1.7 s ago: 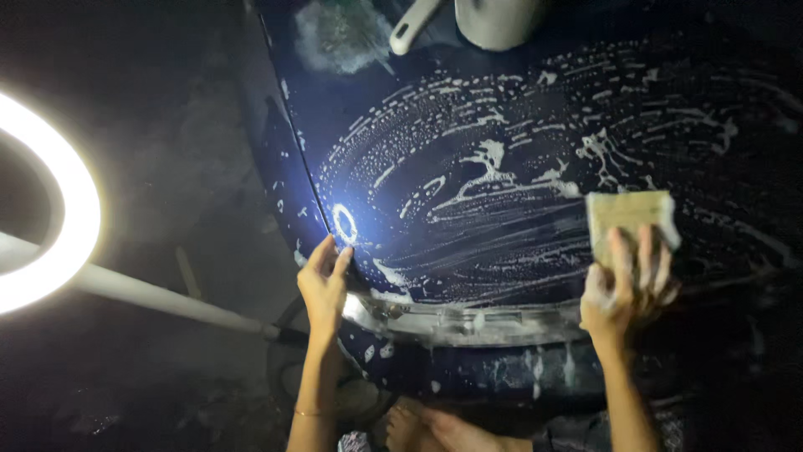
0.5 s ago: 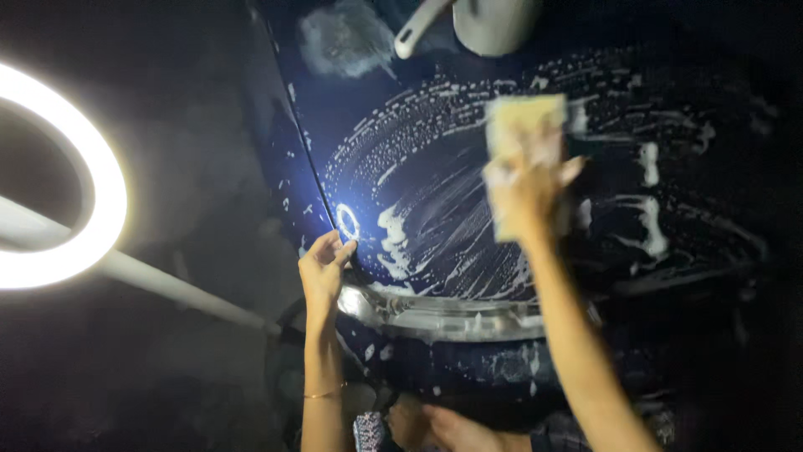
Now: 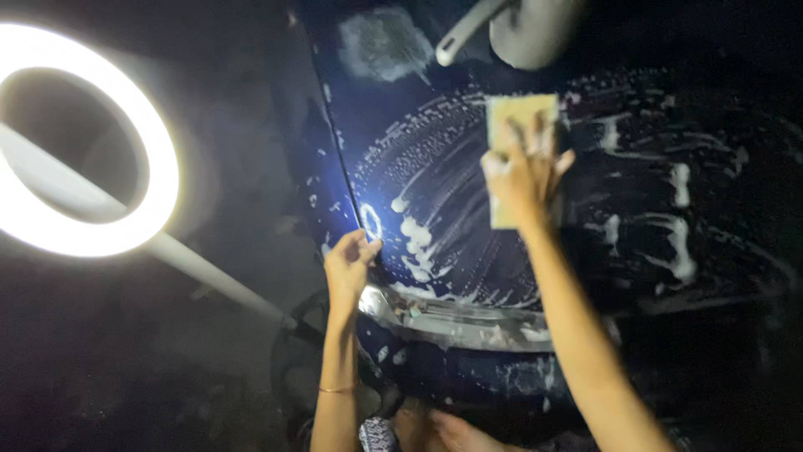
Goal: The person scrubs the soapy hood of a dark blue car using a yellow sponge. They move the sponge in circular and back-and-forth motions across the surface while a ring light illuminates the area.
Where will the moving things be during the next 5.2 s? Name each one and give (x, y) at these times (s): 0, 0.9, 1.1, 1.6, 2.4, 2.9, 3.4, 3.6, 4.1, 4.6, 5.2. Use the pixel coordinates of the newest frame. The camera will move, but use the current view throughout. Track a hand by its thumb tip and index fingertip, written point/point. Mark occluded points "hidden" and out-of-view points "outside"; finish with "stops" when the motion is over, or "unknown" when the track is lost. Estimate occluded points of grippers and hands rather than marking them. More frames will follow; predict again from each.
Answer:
yellow rectangular scrubbing sponge: (523, 159) (466, 159) (403, 230) (400, 244) (429, 197) (397, 242) (381, 247) (376, 209) (380, 225) (393, 246) (410, 246)
left hand: (381, 243)/(366, 231) (376, 242)/(366, 230) (372, 243)/(365, 229) (370, 245)/(368, 231) (370, 264)/(368, 253) (367, 264)/(373, 257) (344, 256)/(370, 265) (338, 266)/(368, 273) (337, 265)/(373, 273) (325, 269)/(369, 279) (331, 260)/(370, 270)
right hand: (492, 154)/(500, 129) (434, 154)/(443, 118) (378, 244)/(367, 208) (381, 266)/(366, 227) (414, 256)/(391, 226) (402, 295)/(380, 267) (383, 297)/(355, 270) (373, 255)/(348, 230) (370, 273)/(348, 247) (394, 304)/(367, 278) (394, 294)/(374, 271)

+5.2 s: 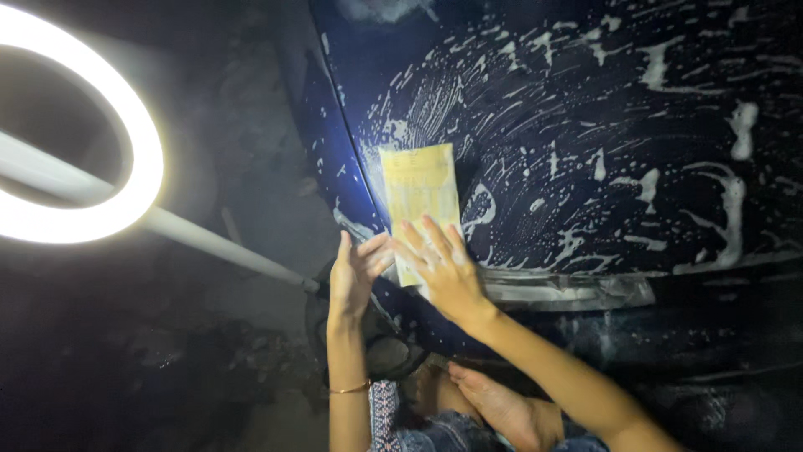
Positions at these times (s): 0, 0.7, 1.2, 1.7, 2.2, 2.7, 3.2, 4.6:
yellow rectangular scrubbing sponge: (422, 212) (514, 225) (456, 220) (578, 232) (467, 215) (654, 233) (409, 215) (544, 227)
left hand: (342, 228)/(385, 236) (357, 236)/(384, 237) (364, 234)/(387, 237) (392, 240)/(385, 228) (397, 241)/(389, 227) (384, 243)/(383, 230) (362, 238)/(378, 224) (367, 230)/(376, 218)
right hand: (407, 262)/(385, 240) (510, 270)/(486, 250) (450, 271)/(427, 251) (598, 237)/(595, 252) (455, 272)/(437, 246) (606, 275)/(589, 253) (410, 269)/(392, 248) (523, 267)/(512, 243)

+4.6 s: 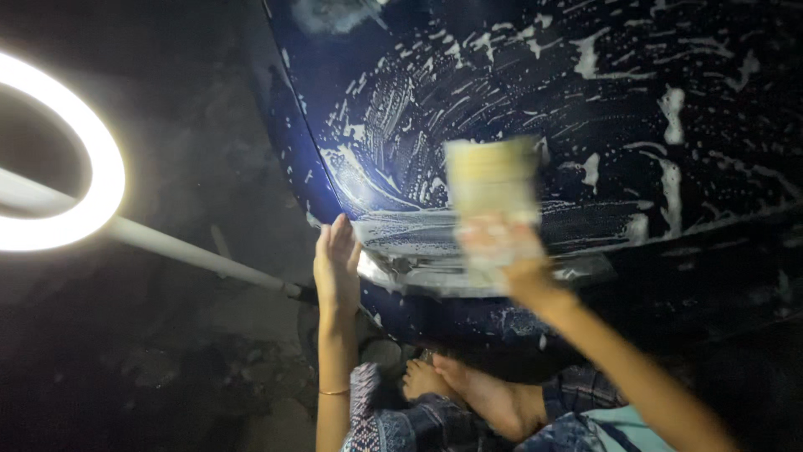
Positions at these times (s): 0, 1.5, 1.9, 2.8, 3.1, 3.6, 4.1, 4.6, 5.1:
yellow rectangular scrubbing sponge: (496, 211) (458, 118) (511, 110) (411, 199) (656, 197) (389, 200) (495, 208) (423, 226) (360, 198)
left hand: (325, 226)/(337, 215) (503, 255)/(516, 220) (483, 193)/(413, 171) (375, 202)/(332, 191) (370, 206)/(336, 195) (355, 210)/(337, 200) (356, 219)/(349, 215) (337, 218)/(345, 216) (310, 209)/(340, 217)
right hand: (480, 251)/(467, 228) (450, 120)/(453, 105) (498, 143)/(486, 152) (419, 245)/(397, 225) (575, 249)/(584, 220) (392, 249)/(368, 228) (469, 260)/(451, 236) (419, 262)/(394, 246) (367, 247)/(345, 229)

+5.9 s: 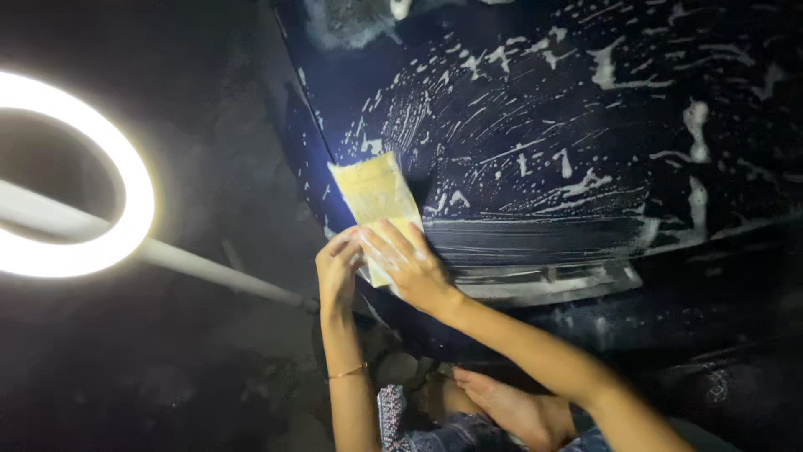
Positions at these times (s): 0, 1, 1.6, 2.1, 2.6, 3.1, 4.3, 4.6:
yellow rectangular scrubbing sponge: (381, 216) (467, 204) (458, 197) (783, 121) (477, 183) (515, 146) (589, 124) (618, 125)
left hand: (365, 238)/(360, 231) (367, 227)/(347, 216) (376, 233)/(355, 216) (373, 234)/(356, 223) (374, 236)/(357, 222) (376, 235)/(361, 224) (351, 230)/(361, 227) (348, 228)/(361, 228)
right hand: (387, 266)/(363, 245) (454, 253)/(435, 223) (440, 243)/(424, 205) (656, 147)/(683, 114) (462, 235)/(443, 202) (460, 202)/(458, 170) (516, 175)/(512, 153) (529, 166)/(538, 139)

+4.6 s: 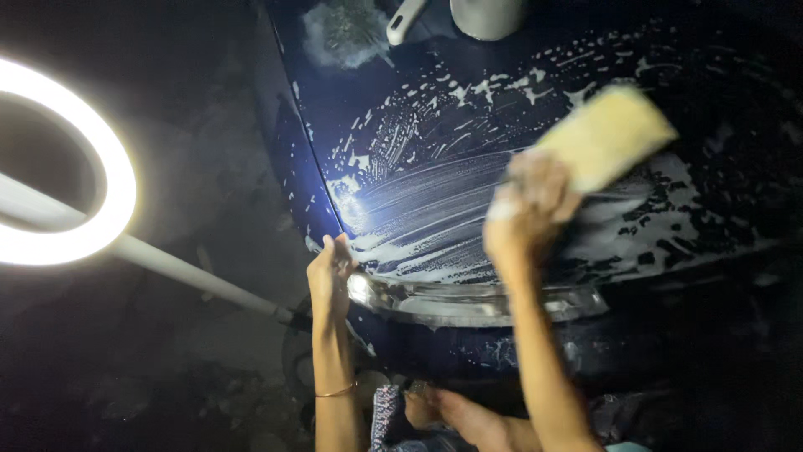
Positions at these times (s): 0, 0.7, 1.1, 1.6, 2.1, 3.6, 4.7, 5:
yellow rectangular scrubbing sponge: (590, 153) (655, 145) (362, 202) (629, 152) (482, 177) (726, 121) (667, 126) (462, 162)
left hand: (330, 235)/(343, 236) (352, 241)/(343, 231) (331, 236)/(338, 235) (359, 246)/(345, 235) (346, 244)/(343, 239) (434, 241)/(370, 211) (415, 232)/(359, 205) (358, 249)/(339, 229)
right hand: (508, 186)/(517, 161) (558, 168)/(575, 140) (355, 261)/(335, 226) (539, 181)/(553, 159) (442, 223)/(443, 191) (649, 167)/(657, 138) (590, 174)/(602, 143) (432, 218)/(417, 183)

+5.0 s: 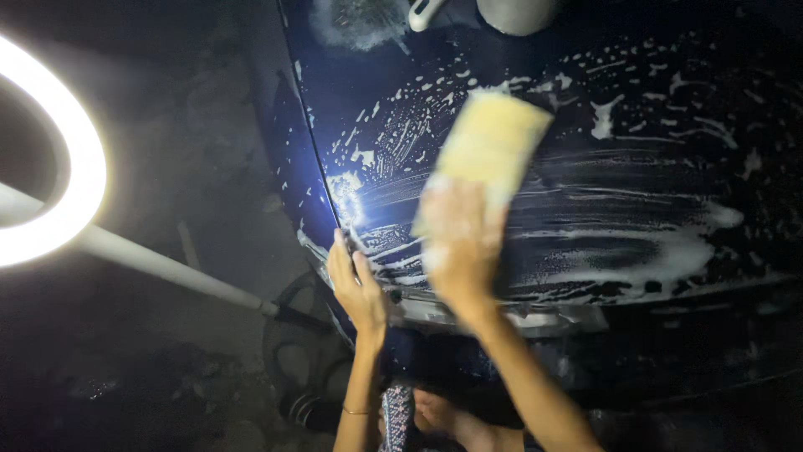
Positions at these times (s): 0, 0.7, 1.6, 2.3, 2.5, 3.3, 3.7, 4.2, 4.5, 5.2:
yellow rectangular scrubbing sponge: (481, 169) (626, 158) (556, 170) (737, 181) (496, 172) (654, 182) (434, 234) (569, 227) (619, 259) (508, 260)
left hand: (359, 253)/(339, 229) (352, 248)/(343, 235) (352, 249)/(342, 238) (350, 251)/(341, 240) (353, 252)/(344, 239) (353, 259)/(340, 247) (355, 259)/(340, 246) (354, 259)/(340, 246) (359, 259)/(344, 247) (420, 246)/(410, 232)
right hand: (442, 226)/(430, 189) (539, 202)/(547, 183) (491, 214)/(496, 186) (623, 205)/(642, 180) (445, 223)/(454, 199) (561, 221)/(580, 198) (425, 290)/(408, 259) (498, 283)/(498, 286) (574, 286)/(583, 261) (505, 320)/(488, 296)

